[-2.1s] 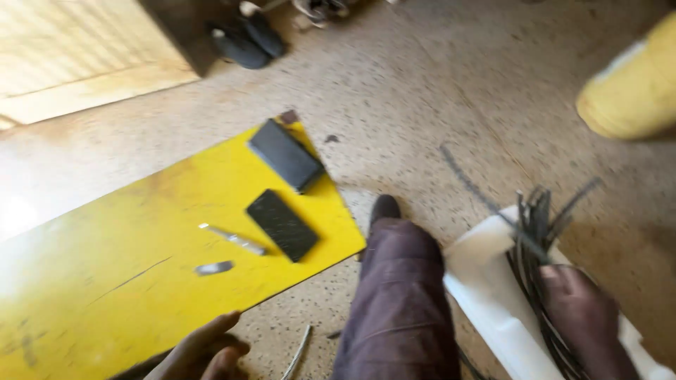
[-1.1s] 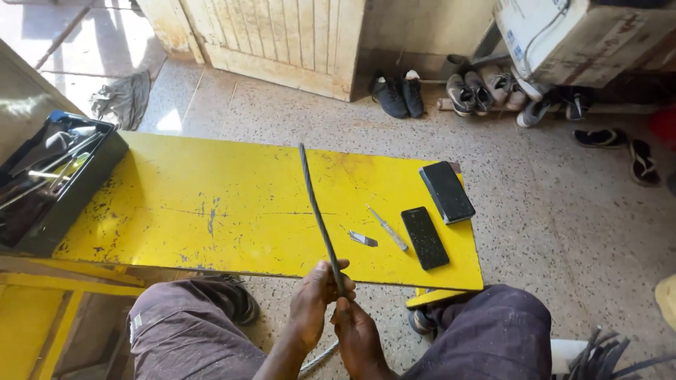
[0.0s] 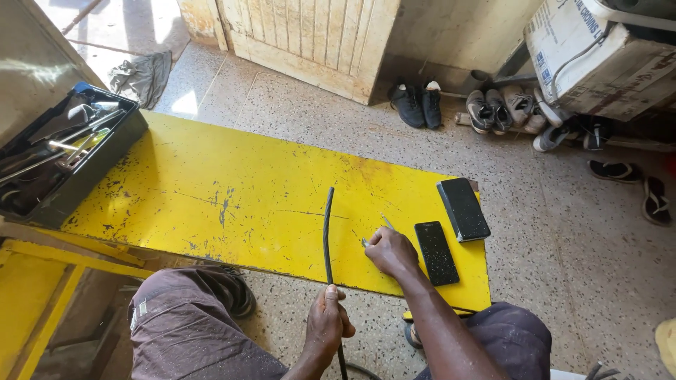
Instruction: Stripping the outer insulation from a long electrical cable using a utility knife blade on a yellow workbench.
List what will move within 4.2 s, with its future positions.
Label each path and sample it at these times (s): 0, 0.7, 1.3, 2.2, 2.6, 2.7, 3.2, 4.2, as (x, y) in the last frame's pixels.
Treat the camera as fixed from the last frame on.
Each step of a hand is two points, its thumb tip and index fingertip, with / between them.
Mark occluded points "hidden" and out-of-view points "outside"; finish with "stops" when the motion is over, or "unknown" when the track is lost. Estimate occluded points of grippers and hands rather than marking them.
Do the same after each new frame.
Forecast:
small utility knife blade: (367, 243) (355, 219) (333, 192) stops
left hand: (328, 286)/(345, 297) (328, 281)/(348, 297) (332, 278)/(348, 302) stops
right hand: (367, 243)/(371, 249) (353, 212)/(348, 221) (331, 186)/(332, 198) (331, 182)/(331, 188) (332, 182)/(330, 189) (331, 182)/(329, 188) (333, 186)/(332, 184) (333, 189)/(335, 184)

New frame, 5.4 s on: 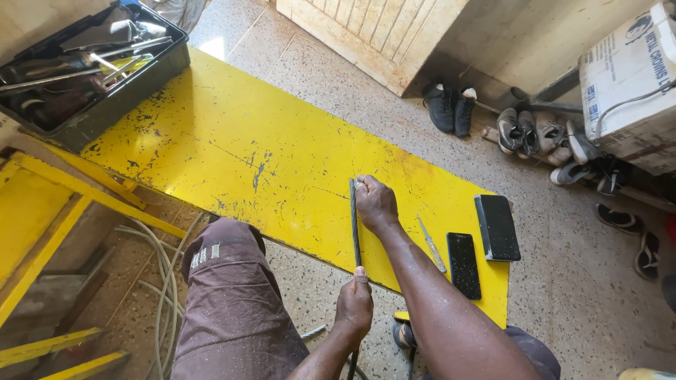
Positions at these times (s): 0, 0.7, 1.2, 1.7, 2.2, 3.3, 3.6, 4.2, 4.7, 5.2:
small utility knife blade: (357, 185) (355, 189) (358, 195) (357, 205) (359, 210) (359, 232) (360, 236) (362, 223) (363, 212) (372, 204)
left hand: (359, 267)/(367, 298) (360, 267)/(370, 299) (359, 267)/(367, 299) (359, 267)/(367, 298) (358, 266)/(369, 300) (356, 267)/(375, 297) (358, 268)/(379, 293) (360, 276)/(374, 297) (355, 285)/(367, 306) (354, 286)/(374, 310)
right hand: (359, 182)/(357, 177) (360, 190)/(360, 181) (360, 197)/(360, 187) (359, 206)/(361, 194) (360, 214)/(361, 202) (359, 239)/(359, 223) (361, 245)/(361, 228) (360, 250)/(360, 232) (367, 216)/(368, 204) (374, 206)/(375, 195)

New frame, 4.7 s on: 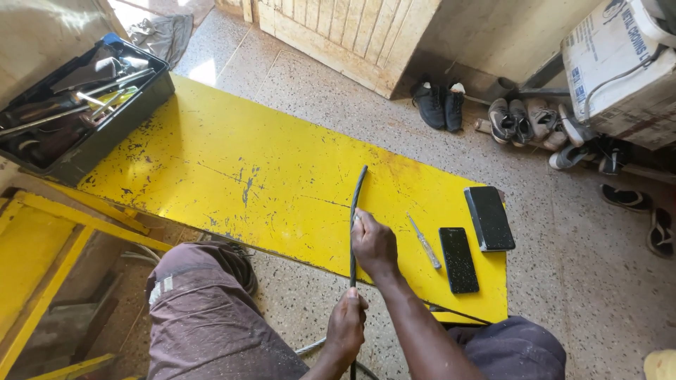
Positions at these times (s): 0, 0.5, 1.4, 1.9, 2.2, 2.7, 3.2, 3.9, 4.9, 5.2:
black electrical cable: (353, 277) (356, 277) (367, 265) (366, 266) (365, 268) (366, 268) (365, 267) (366, 261) (364, 271) (376, 258)
small utility knife blade: (355, 217) (363, 208) (373, 194) (373, 200) (373, 204) (373, 212) (372, 225) (372, 238) (374, 233) (387, 202)
left hand: (353, 290)/(367, 309) (352, 290)/(374, 313) (365, 279)/(373, 301) (365, 278)/(372, 301) (365, 278)/(372, 299) (365, 278)/(372, 300) (365, 279)/(372, 297) (364, 277)/(373, 296) (359, 300)/(367, 309) (368, 297)/(374, 307)
right hand: (359, 221)/(359, 209) (365, 210)/(365, 199) (375, 196)/(376, 186) (375, 202)/(376, 191) (376, 204)/(377, 194) (376, 214)/(377, 202) (373, 228)/(376, 214) (372, 246)/(375, 230) (375, 234)/(380, 221) (390, 203)/(390, 197)

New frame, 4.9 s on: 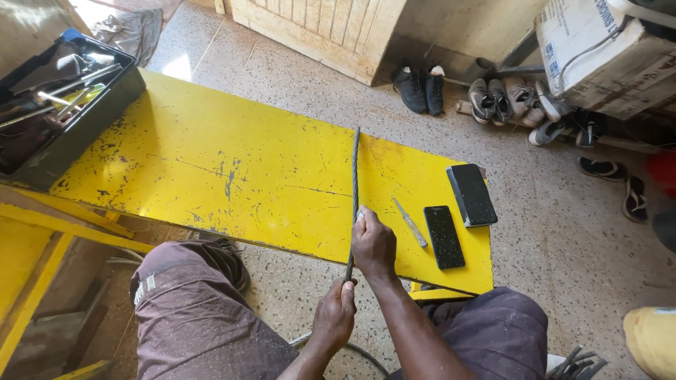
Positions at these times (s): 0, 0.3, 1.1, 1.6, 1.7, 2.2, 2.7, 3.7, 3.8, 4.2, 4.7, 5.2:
black electrical cable: (352, 253) (363, 240) (370, 227) (371, 226) (371, 226) (369, 231) (368, 229) (367, 233) (368, 230) (369, 232) (369, 229) (370, 226)
small utility knife blade: (359, 215) (370, 185) (378, 173) (378, 177) (378, 178) (378, 188) (378, 198) (375, 216) (375, 220) (375, 233) (373, 243) (375, 237)
left hand: (348, 282)/(357, 291) (357, 279)/(364, 288) (360, 273)/(363, 294) (360, 273)/(363, 293) (361, 273)/(363, 293) (360, 273)/(363, 293) (360, 272)/(363, 292) (361, 273)/(362, 292) (360, 272)/(363, 291) (361, 270)/(363, 292) stops
right hand: (360, 217)/(364, 204) (373, 185)/(373, 179) (379, 175)/(380, 165) (379, 179)/(381, 169) (380, 180)/(381, 170) (379, 188)/(379, 178) (378, 199)/(381, 188) (376, 221)/(379, 207) (374, 226)/(378, 211) (376, 237)/(378, 221) (373, 249)/(375, 232) (374, 244)/(376, 230)

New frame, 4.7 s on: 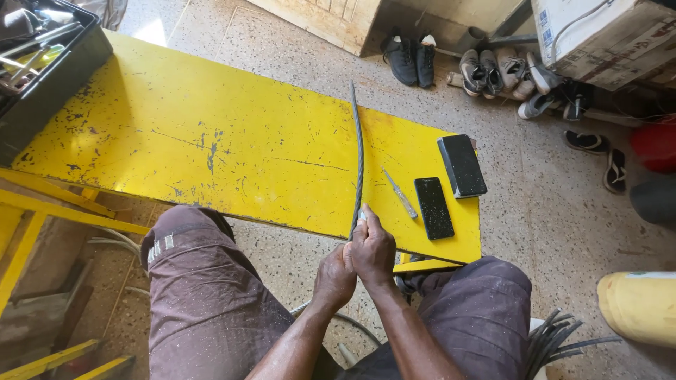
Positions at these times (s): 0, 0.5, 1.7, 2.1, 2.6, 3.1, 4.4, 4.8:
black electrical cable: (358, 201) (359, 197) (346, 155) (343, 149) (343, 151) (343, 153) (343, 156) (343, 159)
small utility knife blade: (362, 214) (364, 208) (352, 149) (346, 143) (349, 147) (351, 164) (353, 199) (353, 214)
right hand: (362, 220)/(365, 203) (363, 215)/(365, 201) (353, 150)/(352, 145) (347, 144)/(347, 133) (349, 150)/(350, 137) (352, 166)/(353, 152) (354, 205)/(354, 189) (355, 219)/(355, 203)

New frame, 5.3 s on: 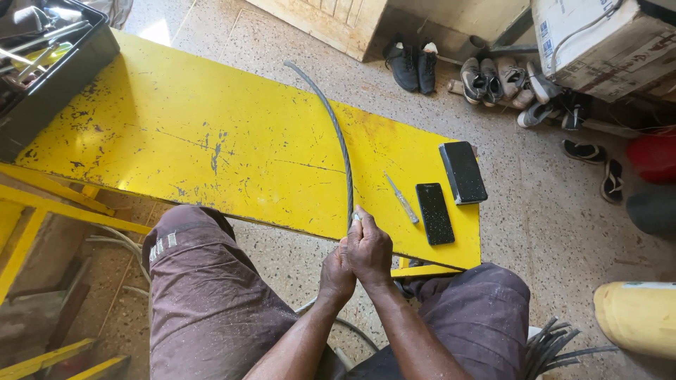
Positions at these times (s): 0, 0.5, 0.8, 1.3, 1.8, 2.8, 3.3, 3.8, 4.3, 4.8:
black electrical cable: (346, 160) (347, 158) (348, 157) (339, 139) (327, 135) (331, 140) (334, 141) (339, 133) (334, 129) (320, 99)
small utility knife blade: (356, 217) (357, 216) (357, 215) (350, 171) (336, 161) (339, 185) (344, 189) (352, 186) (350, 179) (357, 164)
left hand: (344, 236)/(360, 264) (343, 236)/(359, 264) (343, 237)/(357, 262) (341, 246)/(344, 259) (337, 233)/(343, 255) (336, 235)/(344, 252) (340, 234)/(347, 254) (333, 208)/(324, 218) (339, 120)/(341, 129) (332, 99)/(335, 114)
right hand: (357, 222)/(358, 206) (357, 221)/(358, 205) (358, 220)/(358, 205) (350, 173)/(351, 163) (341, 164)/(337, 154) (339, 190)/(339, 177) (345, 193)/(342, 177) (355, 190)/(350, 176) (353, 179)/(345, 173) (361, 164)/(354, 159)

